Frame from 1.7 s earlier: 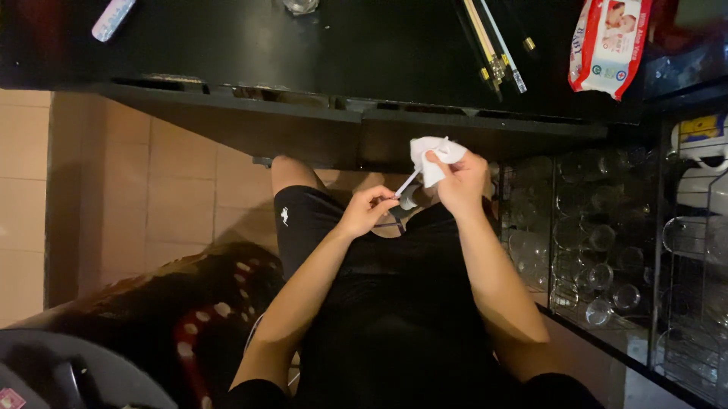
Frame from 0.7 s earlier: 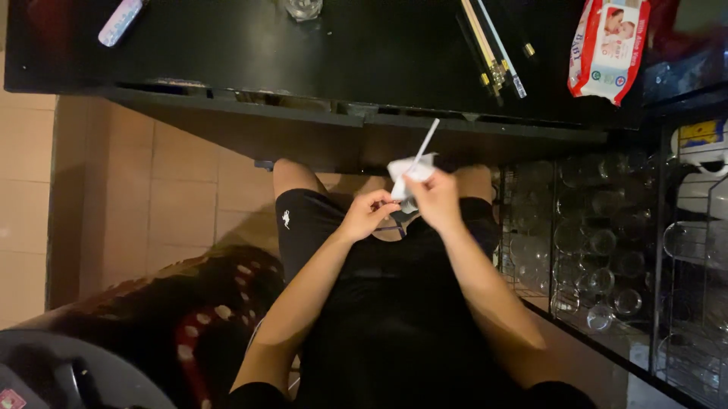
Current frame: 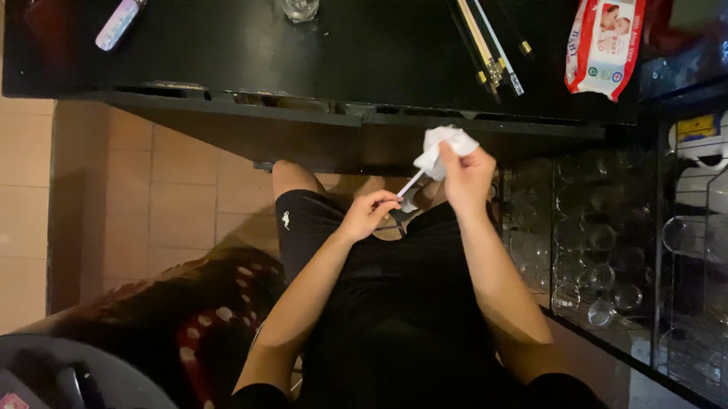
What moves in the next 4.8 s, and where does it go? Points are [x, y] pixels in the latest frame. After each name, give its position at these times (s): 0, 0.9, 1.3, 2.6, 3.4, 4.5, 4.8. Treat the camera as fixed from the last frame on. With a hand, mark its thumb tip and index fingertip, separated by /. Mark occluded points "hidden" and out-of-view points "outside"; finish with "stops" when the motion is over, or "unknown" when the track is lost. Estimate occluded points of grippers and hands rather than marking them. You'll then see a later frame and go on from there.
white wet wipe: [444, 147] [517, 148] [467, 204] [434, 214] [437, 174] [411, 192] [451, 162]
pale lavender chopstick: [423, 169] [430, 172] [430, 66] [459, 22] stops
cream chopstick with gold end: hidden hidden hidden hidden [444, 131] [415, 174] [431, 194]
left hand: [394, 204]/[400, 200] [393, 204]/[399, 201] [424, 142]/[429, 139] outside [416, 202]/[411, 186] [407, 215]/[404, 208] [406, 220]/[401, 216]
right hand: [441, 146]/[438, 138] [545, 142]/[534, 128] [501, 191]/[489, 179] [448, 195]/[435, 187] [455, 167]/[436, 161] [411, 191]/[408, 181] [449, 155]/[453, 143]

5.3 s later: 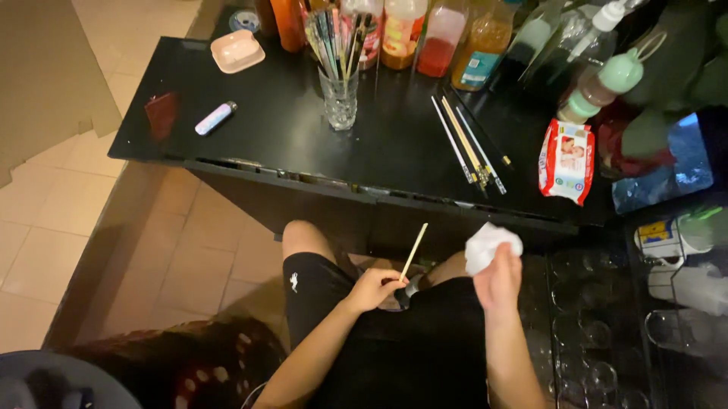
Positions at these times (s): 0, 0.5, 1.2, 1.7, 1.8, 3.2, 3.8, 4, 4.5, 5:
white wet wipe: [489, 245] [424, 255] [450, 253] [406, 265] [419, 249] [430, 245] [442, 238] [417, 246] [442, 224] [401, 260]
cream chopstick with gold end: [413, 253] [416, 265] [424, 267] [405, 252] [418, 259] [415, 255] [421, 254] [414, 248] [420, 248] [417, 240]
left hand: [403, 286]/[405, 283] [406, 293]/[408, 291] [403, 285]/[405, 283] [403, 284]/[401, 280] [404, 288]/[401, 284] [395, 274]/[399, 272] [398, 277]/[399, 274] [394, 271]/[399, 268] [398, 276]/[397, 274] [397, 279]/[386, 275]
right hand: [505, 243]/[494, 230] [421, 256]/[418, 250] [444, 251]/[443, 245] [402, 269]/[400, 260] [418, 255]/[415, 247] [423, 249]/[424, 241] [433, 238]/[432, 234] [411, 248]/[410, 241] [432, 226]/[431, 219] [402, 260]/[400, 254]

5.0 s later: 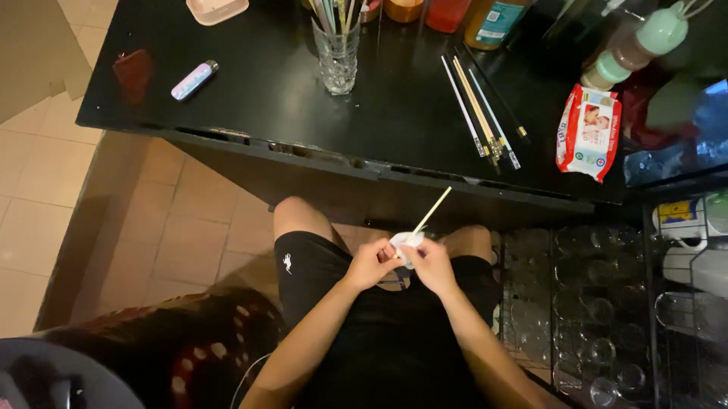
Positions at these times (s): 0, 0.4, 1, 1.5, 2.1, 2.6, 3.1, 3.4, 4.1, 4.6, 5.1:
white wet wipe: [406, 244] [454, 216] [412, 240] [439, 212] [450, 199] [407, 239] [446, 203] [423, 221] [448, 206] [417, 242] [446, 229]
cream chopstick with gold end: [423, 222] [428, 234] [422, 221] [421, 226] [420, 228] [420, 221] [421, 229] [420, 224] [420, 227] [427, 226] [419, 242]
left hand: [402, 263]/[390, 259] [401, 260]/[406, 257] [400, 259]/[403, 257] [398, 257]/[403, 253] [400, 262]/[393, 260] [398, 260]/[390, 258] [401, 265]/[393, 262] [400, 263]/[392, 261] [393, 254]/[403, 253] [398, 260]/[401, 259] [398, 261]/[392, 258]
right hand: [408, 244]/[406, 237] [445, 217]/[442, 212] [409, 241]/[408, 234] [430, 212]/[430, 205] [439, 203]/[439, 196] [403, 240]/[402, 233] [435, 201]/[438, 194] [418, 219]/[418, 211] [437, 207]/[437, 201] [415, 240]/[414, 232] [440, 228]/[441, 225]

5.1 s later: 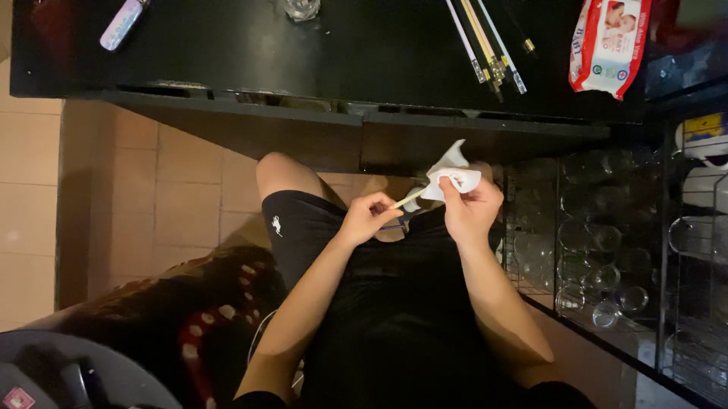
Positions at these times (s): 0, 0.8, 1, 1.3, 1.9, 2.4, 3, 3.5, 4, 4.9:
white wet wipe: [450, 177] [443, 154] [459, 149] [401, 198] [453, 144] [401, 187] [426, 167] [446, 158] [505, 186] [453, 203]
cream chopstick with gold end: [422, 191] [426, 174] [426, 177] [402, 175] [425, 175] [407, 155] [425, 164] [439, 169] [408, 82] [504, 3]
left hand: [400, 213]/[394, 210] [396, 208]/[403, 207] [396, 207]/[402, 213] [391, 207]/[398, 209] [401, 211]/[400, 208] [397, 209]/[395, 205] [397, 208]/[405, 212] [402, 211]/[411, 213] [407, 165]/[417, 173] outside
right hand: [444, 177]/[445, 173] [435, 163]/[433, 155] [450, 153]/[449, 148] [398, 196]/[398, 188] [447, 143]/[447, 137] [399, 190]/[398, 182] [420, 170]/[420, 163] [449, 153]/[446, 144] [533, 170]/[523, 160] [473, 184]/[460, 173]

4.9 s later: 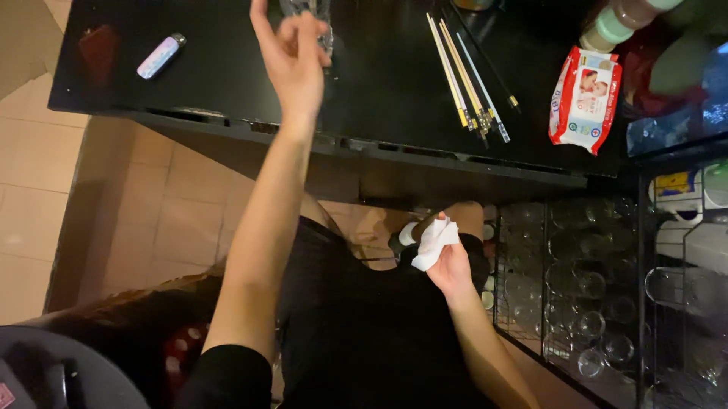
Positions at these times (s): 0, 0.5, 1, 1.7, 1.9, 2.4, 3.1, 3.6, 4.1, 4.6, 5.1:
white wet wipe: [435, 242] [429, 241] [422, 243] [419, 239] [419, 234] [427, 204] [427, 207] [425, 202] [425, 206] [419, 205] [451, 182]
black chopstick: hidden hidden hidden [350, 85] [404, 188] [432, 209] [429, 212] [422, 214] [426, 212] [414, 214] [425, 210]
left hand: [312, 20]/outside outside outside [372, 143]/[371, 143] [406, 229]/[405, 225] [395, 248]/[398, 239] [396, 251]/[402, 252] [393, 249]/[400, 247] [394, 247]/[393, 242] [388, 241]/[386, 238] [387, 236]/[394, 234]
right hand: [454, 225]/[443, 215] [445, 225]/[435, 216] [437, 226]/[428, 217] [435, 223]/[425, 215] [433, 220]/[420, 209] [430, 199]/[426, 182] [431, 199]/[428, 191] [430, 194]/[425, 185] [435, 202]/[433, 200] [419, 206]/[416, 200] [446, 186]/[448, 189]

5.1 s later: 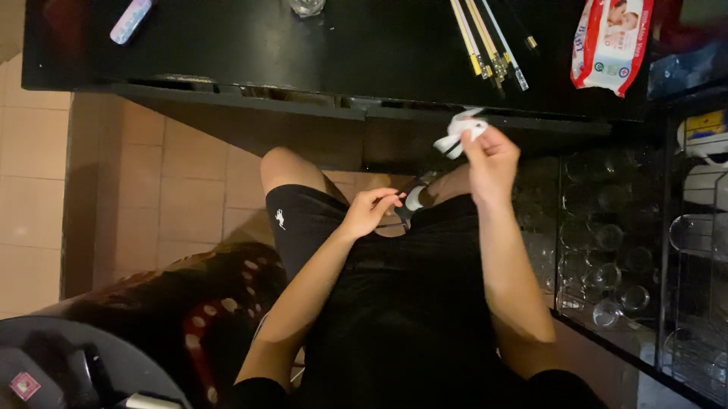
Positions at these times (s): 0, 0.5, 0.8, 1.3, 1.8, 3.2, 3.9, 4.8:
white wet wipe: [461, 132] [407, 173] [434, 141] [422, 155] [461, 130] [390, 185] [411, 171] [501, 180]
black chopstick: [432, 167] [414, 168] [428, 161] [416, 167] [433, 164] [416, 150] [417, 164] [422, 56]
left hand: [394, 196]/[401, 194] [392, 195]/[399, 192] [393, 197]/[397, 195] [392, 196]/[391, 191] [392, 195]/[398, 193] [389, 198]/[394, 200] [392, 199]/[398, 199] [423, 109]/[424, 112]
right hand: [455, 136]/[457, 140] [404, 180]/[401, 176] [437, 145]/[437, 134] [416, 169]/[417, 171] [455, 134]/[454, 125] [396, 187]/[390, 178] [410, 171]/[406, 163] [535, 177]/[523, 160]

